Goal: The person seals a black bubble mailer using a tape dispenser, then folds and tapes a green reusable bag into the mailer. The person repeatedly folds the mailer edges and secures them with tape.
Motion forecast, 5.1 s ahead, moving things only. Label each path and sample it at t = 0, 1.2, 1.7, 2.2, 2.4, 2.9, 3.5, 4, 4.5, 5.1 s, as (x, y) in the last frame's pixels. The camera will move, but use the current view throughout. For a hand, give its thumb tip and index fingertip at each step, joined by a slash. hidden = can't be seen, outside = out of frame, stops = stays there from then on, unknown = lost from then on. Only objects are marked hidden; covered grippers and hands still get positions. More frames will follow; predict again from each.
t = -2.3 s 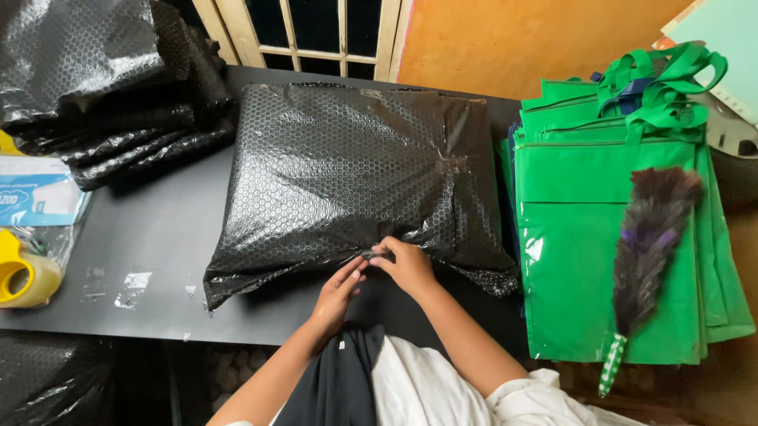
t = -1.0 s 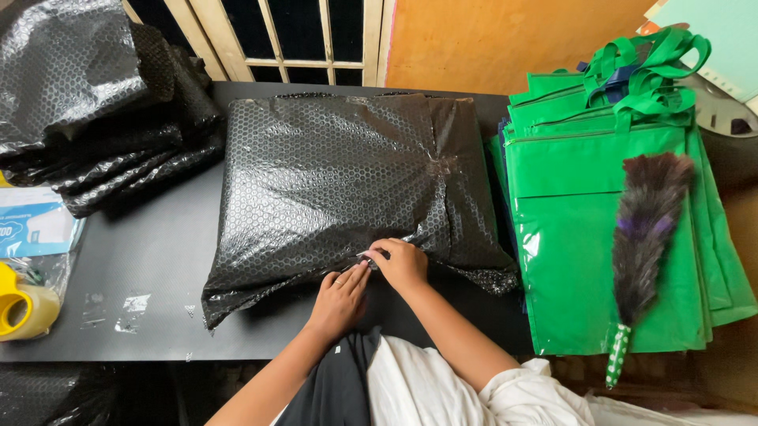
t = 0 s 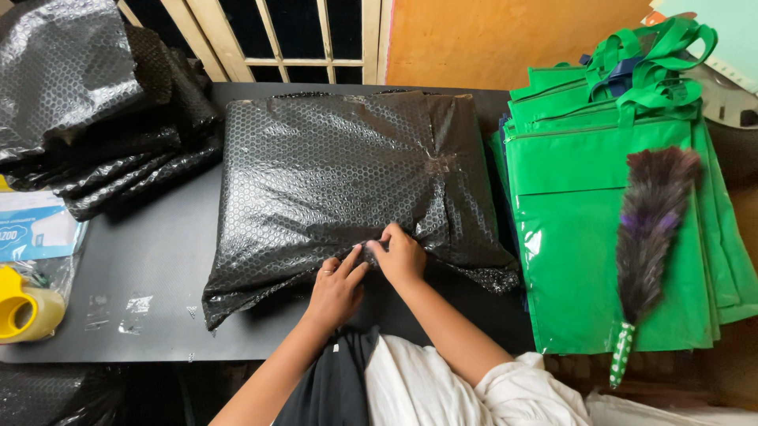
left hand: (359, 288)/(366, 265) (219, 322)/(225, 308) (229, 311)/(219, 307) (246, 314)/(239, 291) (253, 310)/(253, 296) (250, 294)/(255, 284) (242, 277)/(230, 279) (241, 270)/(210, 265) (245, 265)/(220, 259) (118, 314)/(101, 305)
right hand: (369, 245)/(385, 241) (274, 319)/(248, 292) (257, 321)/(252, 300) (272, 312)/(267, 307) (269, 316)/(266, 315) (244, 298)/(251, 298) (242, 276)/(251, 267) (245, 266)/(256, 257) (248, 274)/(249, 261) (256, 270)/(253, 260)

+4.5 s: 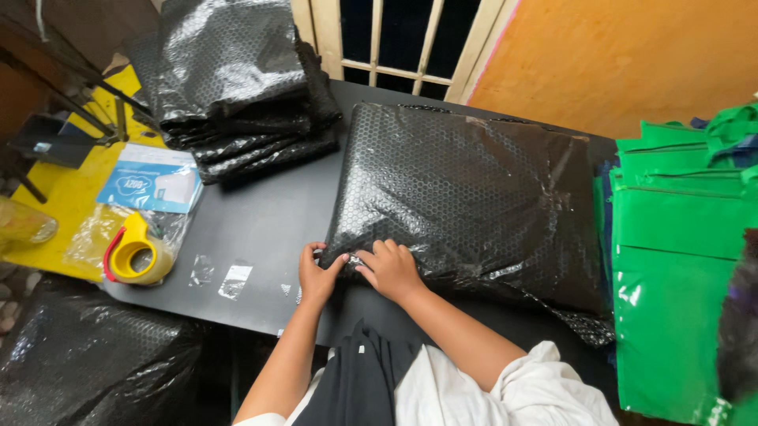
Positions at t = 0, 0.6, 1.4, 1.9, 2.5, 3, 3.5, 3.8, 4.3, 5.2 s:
clear tape piece: (235, 280) (235, 280) (236, 272) (263, 295) (346, 256) (351, 251) (356, 245) (351, 238) (350, 238) hidden
left hand: (348, 257)/(324, 247) (217, 277)/(204, 265) (234, 269)/(232, 272) (264, 293)/(264, 293) (340, 264)/(337, 248) (347, 252)/(338, 241) (349, 240)/(340, 234) (348, 238)/(341, 232) (344, 235)/(327, 225) (365, 256)/(343, 218)
right hand: (357, 267)/(359, 254) (362, 264)/(359, 255) (362, 263)/(359, 255) (369, 262)/(355, 256) (355, 267)/(354, 255) (351, 274)/(358, 257) (356, 276)/(369, 252) (348, 268)/(347, 237) (347, 294)/(347, 251) (475, 325)/(479, 305)

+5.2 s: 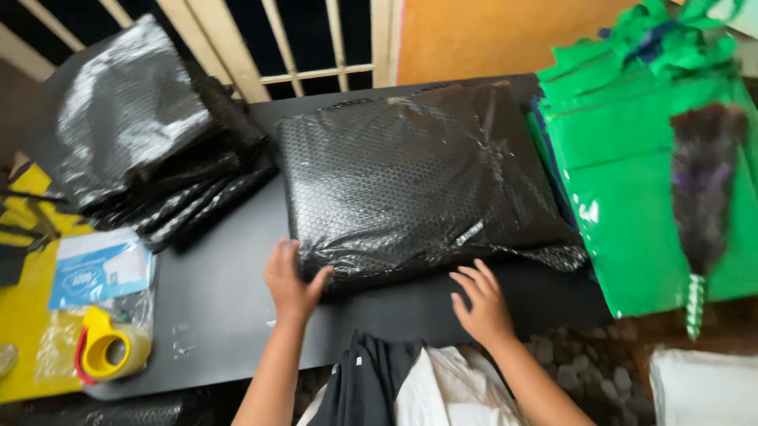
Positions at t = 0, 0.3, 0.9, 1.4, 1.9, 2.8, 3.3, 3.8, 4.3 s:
black bubble-wrapped package: (420, 187) (420, 187) (422, 193) (437, 188) (446, 187) (443, 183) (420, 186) (419, 186) (429, 186)
clear tape piece: (182, 340) (182, 340) (182, 340) (182, 340) (182, 340) (182, 340) (182, 340) (182, 340) (197, 332)
left hand: (331, 270)/(295, 242) (358, 286)/(334, 248) (522, 268)/(547, 242) (547, 264)/(546, 257) (548, 252)/(537, 241) (536, 231)/(543, 221) (347, 317)/(350, 310) (189, 371)/(175, 368) (186, 335)/(180, 327)
right hand: (456, 295)/(452, 276) (514, 306)/(522, 288) (544, 254)/(565, 239) (534, 268)/(532, 263) (533, 252)/(539, 245) (537, 254)/(541, 237) (537, 243)/(526, 231) (533, 247)/(531, 229) (539, 249)/(538, 227)

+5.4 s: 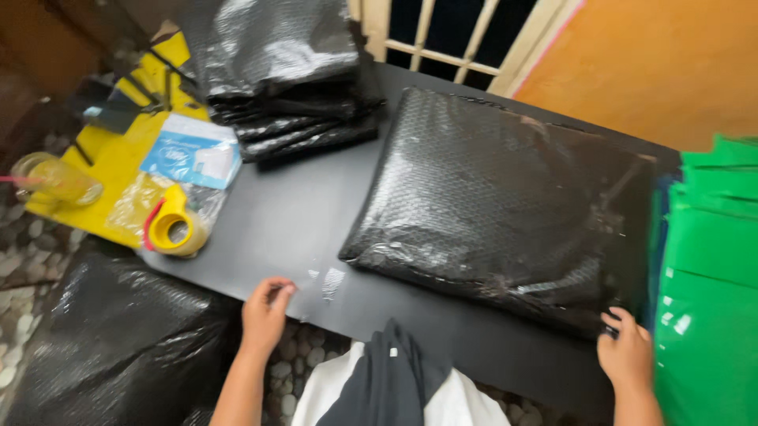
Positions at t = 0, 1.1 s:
clear tape piece: (284, 290) (607, 313)
left hand: (289, 288)/(290, 285) (600, 313)/(603, 307)
right hand: (608, 337)/(612, 309) (604, 321)/(615, 310)

